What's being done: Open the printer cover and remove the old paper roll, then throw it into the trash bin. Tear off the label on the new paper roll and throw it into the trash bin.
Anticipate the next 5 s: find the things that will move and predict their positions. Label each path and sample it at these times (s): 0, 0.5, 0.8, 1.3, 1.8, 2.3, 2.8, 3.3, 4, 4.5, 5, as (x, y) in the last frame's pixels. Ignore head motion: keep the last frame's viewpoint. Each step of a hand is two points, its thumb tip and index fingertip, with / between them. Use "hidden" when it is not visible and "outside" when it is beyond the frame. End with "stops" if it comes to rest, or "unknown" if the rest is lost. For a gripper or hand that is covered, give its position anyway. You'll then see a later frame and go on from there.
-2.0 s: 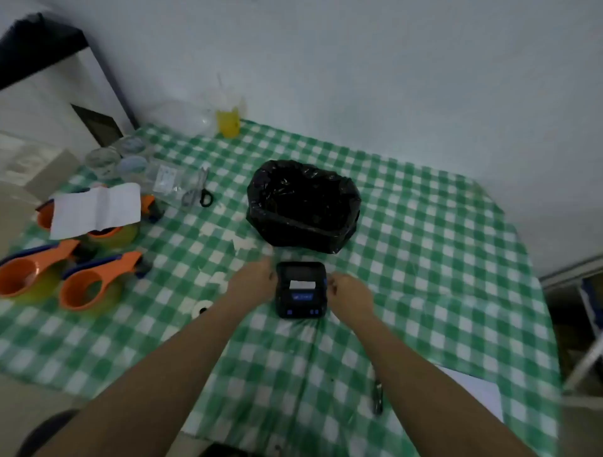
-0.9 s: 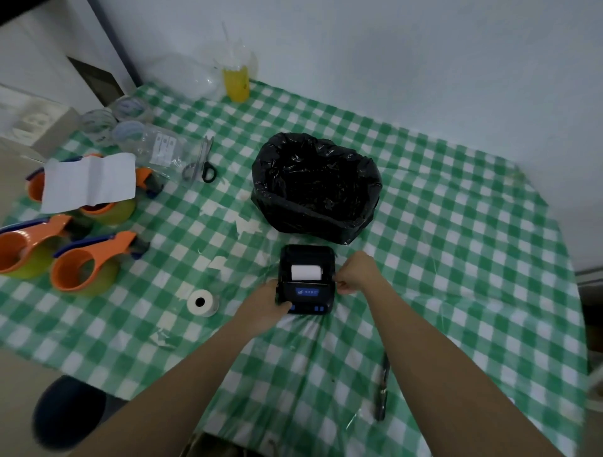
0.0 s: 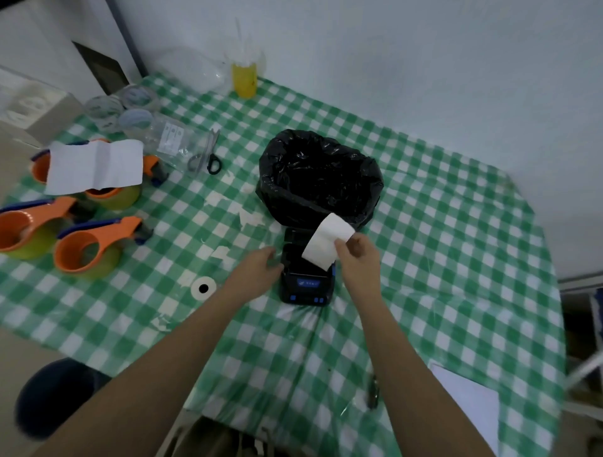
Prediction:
small used paper roll: (328, 241) (327, 162) (297, 179) stops
full white paper roll: (204, 289) (204, 289) (209, 285) (217, 279) (285, 250) (283, 236) (281, 244) (288, 241) (295, 235) (282, 214) (282, 197)
red-bordered sticker label: hidden hidden hidden hidden (296, 238) (290, 225) (287, 231) (294, 228) (302, 219) (324, 186) (331, 166)
left hand: (282, 262)/(275, 248) (270, 237)/(270, 226) (246, 278)/(231, 247) (225, 288)/(222, 263) (287, 249)/(289, 215) (278, 208)/(298, 214) (277, 211)/(296, 219) (286, 212)/(298, 211) (291, 196)/(298, 214) (272, 185)/(277, 201) (273, 172)/(275, 185)
right hand: (338, 240)/(341, 248) (331, 170)/(333, 161) (303, 203)/(295, 193) (275, 260)/(263, 257) (296, 240)/(292, 229) (306, 225)/(296, 214) (299, 223)/(295, 227) (309, 221)/(305, 220) (325, 220)/(317, 225) (344, 190)/(337, 186) (331, 160)/(334, 166)

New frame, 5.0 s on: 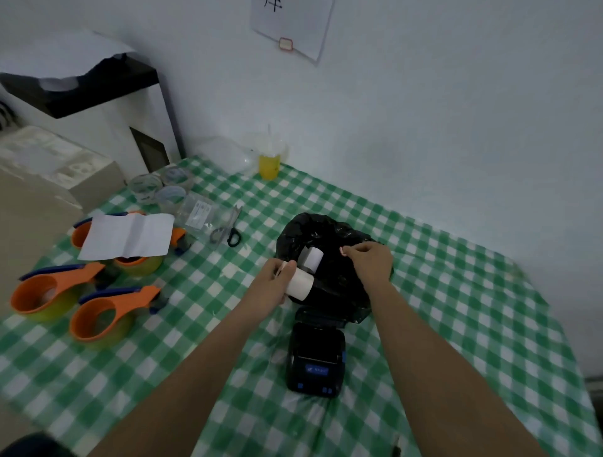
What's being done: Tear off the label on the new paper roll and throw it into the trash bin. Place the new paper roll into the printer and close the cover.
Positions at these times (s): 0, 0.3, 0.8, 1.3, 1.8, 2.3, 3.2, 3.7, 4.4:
full white paper roll: (299, 284) (304, 283) (308, 298) (320, 317) (321, 315) (319, 324) (317, 341) stops
red-bordered sticker label: (344, 251) (349, 268) stops
left hand: (292, 260)/(292, 270) (300, 260)/(299, 271) (303, 273)/(307, 281) (331, 335)/(316, 285) (326, 330)/(323, 284) (312, 313)/(328, 308) (305, 315)/(305, 300) (307, 315)/(308, 303) (306, 312)/(309, 311)
right hand: (345, 247)/(347, 252) (355, 255)/(351, 253) (322, 289)/(316, 279) (328, 322)/(326, 314) (352, 322)/(337, 318) (317, 346)/(332, 312) (317, 364)/(321, 340) (321, 344)/(318, 335) (325, 354)/(326, 352)

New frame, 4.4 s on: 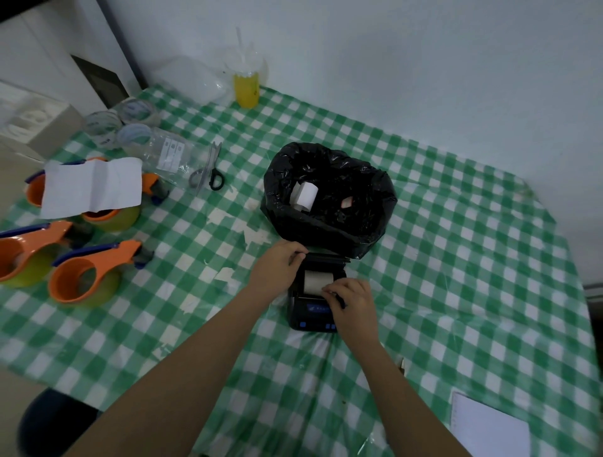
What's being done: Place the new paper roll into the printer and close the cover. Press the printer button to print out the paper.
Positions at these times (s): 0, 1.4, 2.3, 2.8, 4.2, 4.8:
left hand: (303, 252)/(306, 252) (298, 284)/(294, 274) (295, 284)/(286, 274) (300, 286)/(291, 276) (305, 326)/(296, 295) (303, 322)/(292, 289)
right hand: (326, 293)/(327, 291) (336, 279)/(335, 276) (346, 282)/(351, 286) (332, 286)/(345, 286) (353, 321)/(352, 312) (348, 329)/(346, 317)

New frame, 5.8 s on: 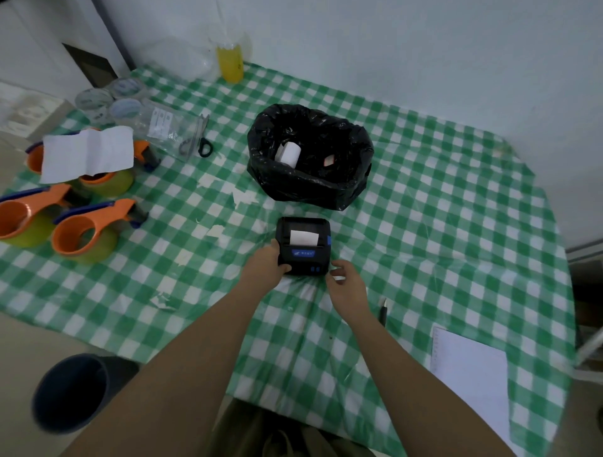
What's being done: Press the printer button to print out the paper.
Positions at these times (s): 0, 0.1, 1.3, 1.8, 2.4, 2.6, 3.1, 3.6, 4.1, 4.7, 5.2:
left hand: (288, 265)/(279, 246) (289, 264)/(278, 246) (289, 265)/(277, 241) (289, 264)/(274, 237) (288, 265)/(284, 238) (283, 263)/(279, 239) (281, 261)/(271, 242) (279, 261)/(269, 243) (278, 261)/(270, 245) (270, 266)/(270, 246) (273, 261)/(272, 243)

